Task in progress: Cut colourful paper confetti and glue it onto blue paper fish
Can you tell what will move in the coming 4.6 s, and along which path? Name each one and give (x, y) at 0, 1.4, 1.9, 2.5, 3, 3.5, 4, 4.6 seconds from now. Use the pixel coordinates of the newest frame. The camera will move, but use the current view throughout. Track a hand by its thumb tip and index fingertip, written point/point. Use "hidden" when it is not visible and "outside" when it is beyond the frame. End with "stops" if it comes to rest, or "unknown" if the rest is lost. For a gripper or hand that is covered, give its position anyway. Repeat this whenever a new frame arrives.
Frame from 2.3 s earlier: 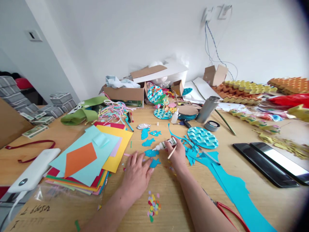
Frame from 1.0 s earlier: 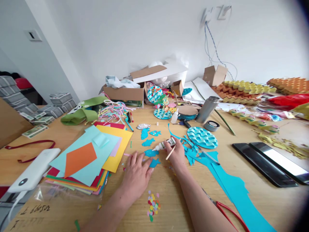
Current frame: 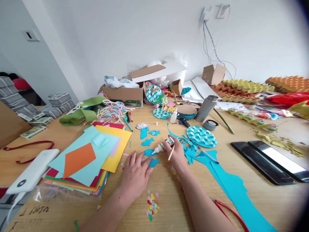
small white glue bottle: (163, 146) (165, 145) (164, 145) (164, 146) (165, 142) (174, 131) (172, 127) (171, 123)
thin wooden stick: (171, 152) (174, 151) (172, 151) (171, 152) (171, 145) (180, 139) (177, 137) (174, 133)
left hand: (150, 167)/(152, 158) (150, 167)/(152, 158) (150, 167)/(152, 158) (150, 167)/(152, 158) (150, 167)/(152, 158) (150, 167)/(152, 158) (149, 166)/(148, 156) (145, 162)/(146, 160)
right hand: (164, 142)/(167, 135) (167, 140)/(170, 135) (166, 142)/(169, 135) (165, 142)/(169, 135) (170, 137)/(170, 136) (176, 134)/(178, 134) (172, 129)/(173, 126) (168, 128)/(170, 126)

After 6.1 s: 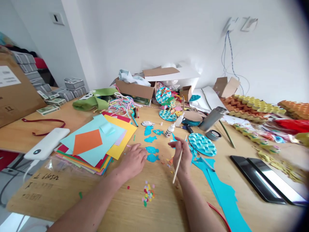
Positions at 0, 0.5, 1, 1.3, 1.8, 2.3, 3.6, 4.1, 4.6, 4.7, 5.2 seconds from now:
thin wooden stick: (180, 160) (182, 157) (197, 178) (174, 209) (206, 217) (167, 205) (195, 180) (180, 161) (166, 163) (163, 166) (161, 168)
red-handled scissors: (215, 210) (215, 210) (215, 210) (215, 210) (204, 203) (202, 193) stops
right hand: (179, 142)/(175, 139) (178, 142)/(175, 134) (171, 151)/(164, 148) (163, 189)/(154, 187) (195, 200)/(196, 189) (153, 197)/(147, 198) (168, 160)/(159, 152) (161, 162)/(159, 171) (161, 165)/(165, 184) (158, 169)/(165, 187) (156, 172)/(161, 190)

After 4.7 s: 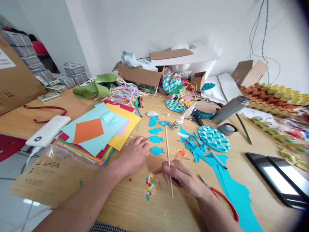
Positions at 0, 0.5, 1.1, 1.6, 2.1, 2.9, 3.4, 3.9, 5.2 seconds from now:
thin wooden stick: (169, 162) (166, 163) (177, 153) (179, 157) (173, 163) (178, 160) (175, 170) (175, 170) (169, 119)
right hand: (163, 164)/(169, 184) (160, 167)/(165, 187) (165, 158)/(162, 171) (161, 164)/(165, 177) (158, 167)/(161, 180) (165, 169)/(169, 179) (162, 177)/(162, 187) (162, 180)/(165, 188) (160, 125)/(157, 133)

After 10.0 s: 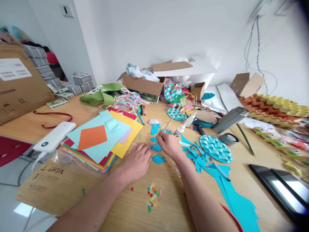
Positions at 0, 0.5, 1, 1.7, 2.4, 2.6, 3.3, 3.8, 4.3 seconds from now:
thin wooden stick: (166, 128) (165, 128) (166, 124) (167, 126) (178, 125) (179, 126) (187, 174) (185, 189) (179, 186)
left hand: (150, 157)/(154, 153) (147, 151)/(151, 151) (149, 147)/(155, 146) (150, 147)/(155, 146) (149, 149)/(155, 146) (148, 148)/(155, 145) (150, 148)/(153, 144) (149, 144)/(149, 148) (154, 144)/(149, 145)
right hand: (158, 135)/(158, 142) (158, 135)/(158, 142) (158, 135)/(158, 142) (158, 135)/(158, 141) (167, 129)/(165, 135) (168, 128)/(167, 134) (167, 178)/(166, 189) (165, 198)/(170, 208) (164, 194)/(168, 203)

